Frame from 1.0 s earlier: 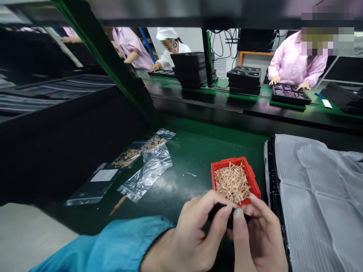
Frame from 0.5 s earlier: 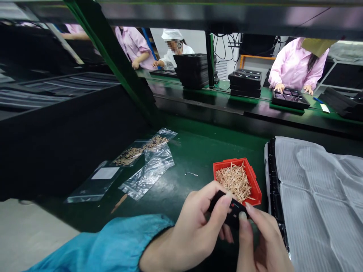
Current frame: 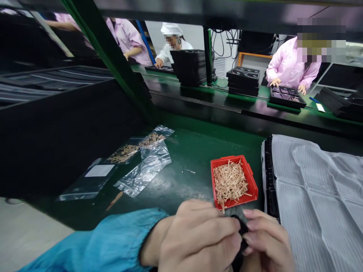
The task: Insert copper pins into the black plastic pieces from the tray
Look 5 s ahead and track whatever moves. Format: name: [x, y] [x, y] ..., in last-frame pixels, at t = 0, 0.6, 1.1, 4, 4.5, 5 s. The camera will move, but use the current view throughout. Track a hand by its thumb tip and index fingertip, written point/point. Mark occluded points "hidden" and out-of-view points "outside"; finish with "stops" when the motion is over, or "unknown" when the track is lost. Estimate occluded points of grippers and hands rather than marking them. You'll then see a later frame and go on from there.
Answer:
black plastic plate: [239, 238] [238, 239] [244, 248] [220, 127] hidden hidden
white foam sheet: [320, 204] [320, 204] [320, 204] [320, 204] [320, 204] outside
left hand: [238, 242]/[244, 239] [232, 236]/[240, 251] [239, 257]/[244, 256] [228, 123]/[227, 120] [271, 143]/[276, 134] [310, 180]/[316, 170]
right hand: [248, 231]/[241, 241] [257, 234]/[245, 239] [255, 239]/[242, 243] [330, 168]/[338, 163] [359, 178]/outside [362, 177]/outside

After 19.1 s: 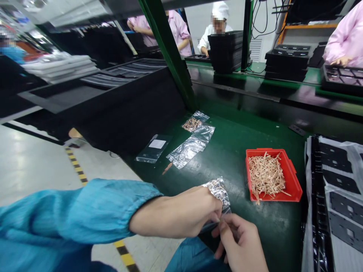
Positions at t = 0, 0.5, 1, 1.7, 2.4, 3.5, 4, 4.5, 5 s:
clear zip bag for pins: [217, 199] [220, 194] [221, 200] [218, 181] [218, 152] [189, 160] [188, 158] stops
bunch of small pin strips: [218, 193] [221, 190] [220, 192] [216, 173] [223, 175] stops
small pin strip: hidden hidden hidden hidden hidden hidden hidden [235, 194] [241, 201]
left hand: [212, 219]/[213, 229] [216, 192]/[210, 201] [212, 189]/[215, 189] [215, 161]/[211, 163] [220, 146]/[210, 144] [214, 146]/[213, 141] [227, 154]/[227, 148] [240, 184]/[241, 192] [248, 193]/[253, 202]
right hand: [215, 215]/[212, 234] [228, 210]/[225, 209] [217, 212]/[230, 194] [224, 218]/[224, 205] [225, 219]/[226, 207] [222, 219]/[217, 210] [215, 219]/[208, 213] [231, 220]/[228, 208] [241, 219]/[234, 206]

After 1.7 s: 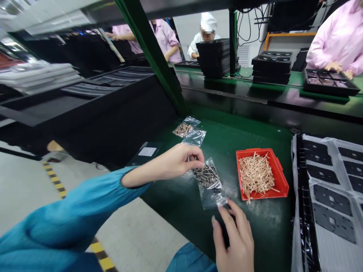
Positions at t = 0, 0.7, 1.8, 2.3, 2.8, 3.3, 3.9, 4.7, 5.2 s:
black plastic plate: [333, 222] [333, 222] [333, 222] [333, 222] [333, 222] [333, 222] [333, 222] [333, 222] [303, 204]
clear zip bag for pins: [209, 183] [203, 155] [179, 165] [177, 163] stops
bunch of small pin strips: [206, 176] [214, 177] stops
small pin strip: hidden hidden hidden hidden [223, 193] [230, 200] [236, 214] [250, 210] [253, 221]
left hand: [205, 164]/[202, 167] [207, 148]/[197, 147] [205, 149]/[204, 145] [218, 156]/[218, 150] [227, 184]/[229, 191] [234, 192]/[241, 199] [235, 210]/[237, 214] [241, 194]/[253, 191] [346, 226]/outside
right hand: [217, 220]/[217, 207] [218, 221]/[218, 209] [214, 221]/[209, 212] [208, 222]/[200, 217] [221, 220]/[218, 208] [230, 218]/[224, 206] [230, 222]/[220, 215] [262, 213]/[259, 201] [254, 225]/[248, 214]

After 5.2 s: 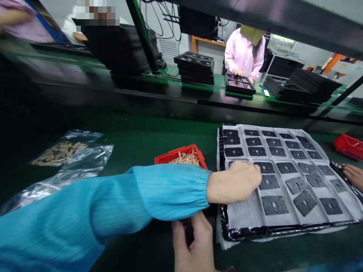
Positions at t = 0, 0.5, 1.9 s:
black plastic plate: [210, 180] [170, 177] [149, 213]
small pin strip: [168, 220] [171, 229] [160, 203]
left hand: [245, 180]/[253, 183] [181, 171]/[183, 173] [146, 210]/[163, 195]
right hand: [178, 222]/[170, 215] [186, 222]/[184, 212] [167, 210]/[157, 201]

